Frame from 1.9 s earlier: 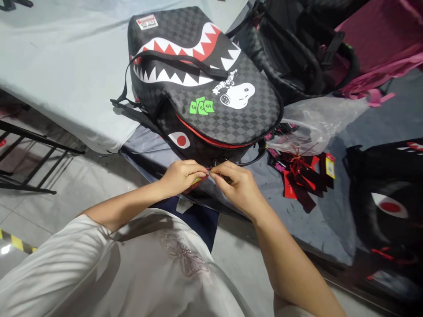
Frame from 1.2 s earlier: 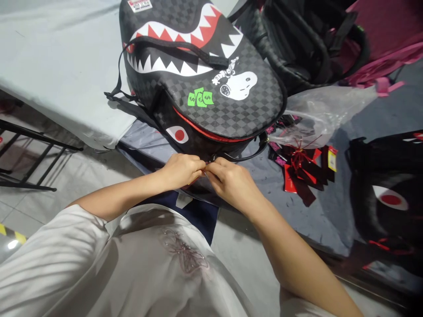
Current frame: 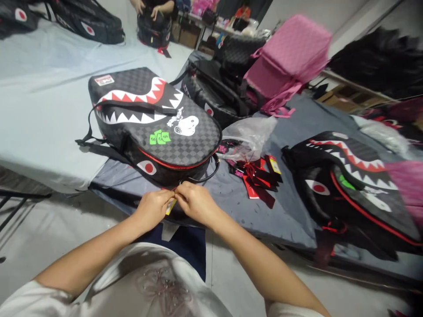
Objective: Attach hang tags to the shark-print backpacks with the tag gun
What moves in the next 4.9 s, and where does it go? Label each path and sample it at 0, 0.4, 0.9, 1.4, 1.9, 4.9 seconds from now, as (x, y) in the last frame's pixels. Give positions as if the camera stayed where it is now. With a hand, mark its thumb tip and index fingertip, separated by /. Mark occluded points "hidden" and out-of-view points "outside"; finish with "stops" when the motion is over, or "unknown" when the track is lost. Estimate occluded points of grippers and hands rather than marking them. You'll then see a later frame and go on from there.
red hang tag with yellow label: (171, 205) (171, 204) (171, 203) (162, 200) (165, 201) (316, 201)
left hand: (170, 197)/(174, 200) (169, 195)/(171, 198) (169, 195)/(172, 198) (168, 195)/(169, 195) (171, 196)/(173, 194) (215, 104)/(218, 94)

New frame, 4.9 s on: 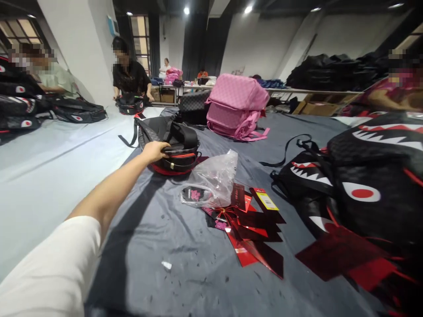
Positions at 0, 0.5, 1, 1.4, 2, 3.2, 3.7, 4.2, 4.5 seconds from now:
shark-print checkered backpack: (171, 145) (114, 193) (75, 238) (88, 245) (79, 227) (53, 286) outside outside (72, 310)
green-handled thread snips: hidden (167, 278) (157, 294) (159, 289) outside outside outside outside hidden
left hand: (168, 157)/(170, 147) (76, 215)/(85, 193) (1, 295)/(22, 254) outside/(61, 301) (62, 285)/(72, 261) outside outside (103, 278)/(114, 251) (115, 210)/(125, 204)

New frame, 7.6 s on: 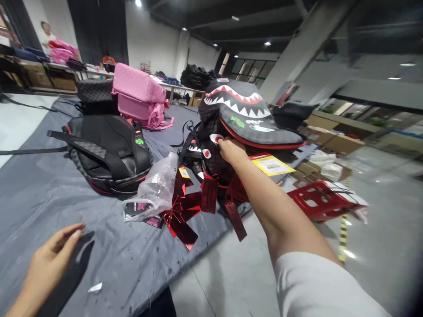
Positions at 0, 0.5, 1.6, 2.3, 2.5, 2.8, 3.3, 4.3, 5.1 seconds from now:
shark-print checkered backpack: (246, 128) (220, 138) stops
shark-print checkered backpack: (109, 154) (112, 150) hidden outside outside outside outside outside (50, 288)
green-handled thread snips: hidden hidden (179, 216) outside outside hidden hidden hidden (167, 303)
left hand: (83, 235)/(86, 227) (114, 190)/(114, 166) unknown
right hand: (224, 147)/(220, 143) (190, 178)/(185, 170) (151, 203)/(148, 194) outside outside/(109, 307) (139, 267)/(142, 240) outside/(157, 297) outside (144, 275)/(141, 261)

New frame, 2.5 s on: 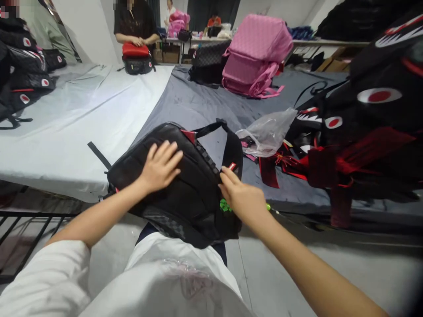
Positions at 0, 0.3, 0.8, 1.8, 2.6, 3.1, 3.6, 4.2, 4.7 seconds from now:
shark-print checkered backpack: (178, 185) (168, 167) (154, 160) (180, 176) (180, 163) (272, 41) outside outside outside
clear plastic bag of tags: (266, 134) (266, 134) (266, 134) (266, 134) (266, 134) (266, 134) (266, 134) (291, 121) (265, 130)
bunch of red hang tags: (281, 165) (281, 165) (281, 165) (281, 165) (281, 165) (281, 165) (281, 165) (281, 165) (293, 155)
green-handled thread snips: (269, 208) hidden hidden hidden (245, 202) (411, 178) outside hidden hidden
left hand: (178, 172)/(183, 157) (184, 141)/(182, 129) (172, 129)/(167, 118) (215, 162)/(200, 154) (205, 113)/(194, 120) unknown
right hand: (223, 184)/(220, 174) (243, 165)/(246, 156) (239, 209)/(235, 200) (220, 189)/(218, 182) (236, 179)/(225, 180) outside outside outside (319, 163)/(312, 163)

